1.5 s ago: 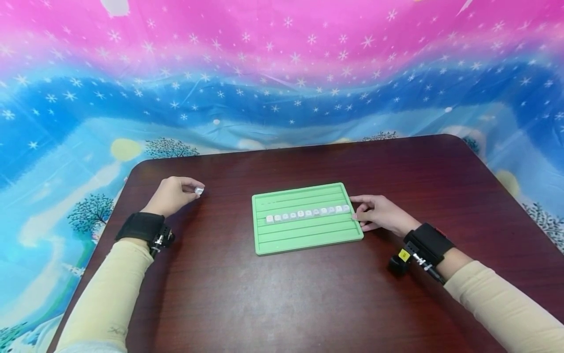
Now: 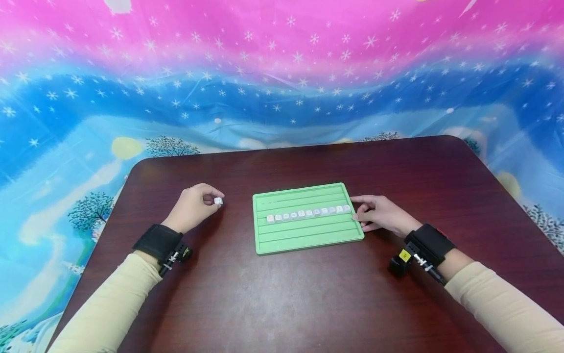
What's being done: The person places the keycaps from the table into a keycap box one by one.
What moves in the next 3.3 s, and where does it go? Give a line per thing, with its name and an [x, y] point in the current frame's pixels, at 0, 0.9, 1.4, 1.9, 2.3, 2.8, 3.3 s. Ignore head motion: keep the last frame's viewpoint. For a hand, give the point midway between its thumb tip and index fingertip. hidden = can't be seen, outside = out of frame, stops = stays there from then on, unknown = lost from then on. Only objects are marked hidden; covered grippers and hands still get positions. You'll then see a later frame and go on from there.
small white keycap: [218, 201] [247, 210] [257, 215] [262, 219] stops
left hand: [222, 201] [252, 211] [263, 217] [266, 221] stops

